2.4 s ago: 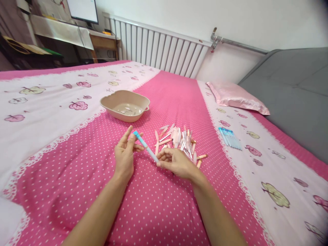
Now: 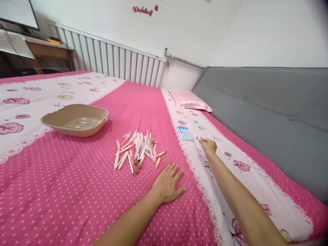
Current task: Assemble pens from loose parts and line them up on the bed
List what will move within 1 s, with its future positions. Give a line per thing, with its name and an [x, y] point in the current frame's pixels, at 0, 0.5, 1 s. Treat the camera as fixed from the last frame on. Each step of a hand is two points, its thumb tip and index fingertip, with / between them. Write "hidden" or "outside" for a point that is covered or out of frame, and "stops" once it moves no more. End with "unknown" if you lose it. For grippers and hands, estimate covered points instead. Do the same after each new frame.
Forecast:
blue capped pen: [198, 131] [194, 133] [191, 134]

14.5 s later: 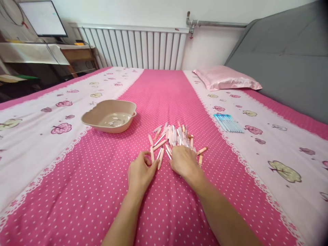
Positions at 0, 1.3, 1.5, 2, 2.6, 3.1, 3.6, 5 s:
peach lower pen barrel: [152, 155] [142, 155] [152, 156] [159, 156] [157, 157] [152, 155] [151, 154] [150, 152]
white pen refill: hidden [180, 131] [180, 130] [177, 131] [168, 136] [153, 148] [154, 145] [152, 143]
left hand: [156, 160]/[151, 156] [146, 156]/[147, 155] [153, 160]/[155, 159] [157, 163]/[160, 158] [156, 163]/[159, 159] [152, 160]/[155, 160] [152, 158]/[154, 154] [151, 158]/[152, 153]
right hand: [177, 158]/[174, 157] [181, 129]/[189, 112] [183, 130]/[195, 107] [179, 134]/[188, 108] [168, 139]/[172, 117] [155, 150]/[148, 137] [188, 134]/[183, 126] [180, 148]/[182, 144]

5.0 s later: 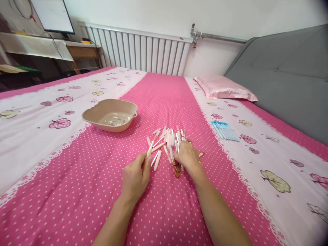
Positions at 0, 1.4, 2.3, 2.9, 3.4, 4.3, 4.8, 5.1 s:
peach lower pen barrel: [149, 154] [150, 155] [155, 157] [155, 156] [155, 156] [155, 156] [142, 153] [143, 152]
white pen refill: [152, 145] [153, 146] [159, 148] [158, 150] [158, 150] [159, 149] [144, 144] [144, 144]
peach upper pen barrel: hidden [168, 142] [169, 132] [163, 137] [163, 137] [171, 131] [176, 142] hidden
left hand: [150, 159]/[151, 155] [151, 160]/[152, 156] [155, 162]/[156, 163] [155, 162]/[155, 164] [155, 162]/[155, 164] [155, 162]/[155, 164] [145, 155]/[145, 156] [144, 156]/[146, 156]
right hand: [178, 151]/[180, 148] [168, 138]/[166, 141] [165, 140]/[172, 121] [160, 145]/[165, 122] [160, 146]/[165, 123] [165, 140]/[171, 120] [174, 145]/[176, 135] [174, 146]/[176, 138]

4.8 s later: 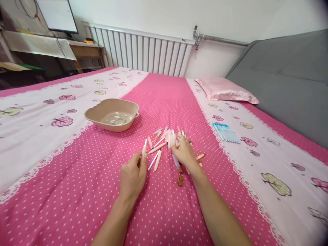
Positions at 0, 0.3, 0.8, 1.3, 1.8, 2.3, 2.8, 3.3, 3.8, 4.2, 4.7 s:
peach lower pen barrel: [143, 152] [144, 152] [144, 151] [145, 151] [145, 151] [146, 151] [146, 151] [146, 151] [147, 152] [149, 153] [159, 157]
white pen refill: [146, 143] [146, 143] [146, 143] [147, 143] [147, 143] [148, 144] [148, 143] [148, 144] [150, 144] [152, 145] [163, 150]
translucent pink pen cap: hidden hidden hidden hidden hidden hidden hidden hidden [183, 149] [187, 133] [183, 131]
left hand: [146, 155]/[147, 155] [146, 155]/[147, 155] [146, 155]/[147, 155] [147, 155]/[147, 157] [148, 155]/[148, 156] [148, 155]/[148, 156] [148, 156]/[148, 156] [148, 155]/[148, 156] [149, 156]/[150, 156] [151, 158]/[151, 156] [158, 163]/[159, 162]
right hand: [175, 146]/[178, 135] [175, 146]/[177, 139] [176, 145]/[173, 138] [170, 149]/[165, 149] [195, 145]/[193, 137] [188, 142]/[185, 137] [182, 142]/[180, 137] [185, 143]/[184, 140] [187, 159]/[186, 154] [184, 139]/[183, 135] [178, 137]/[178, 133]

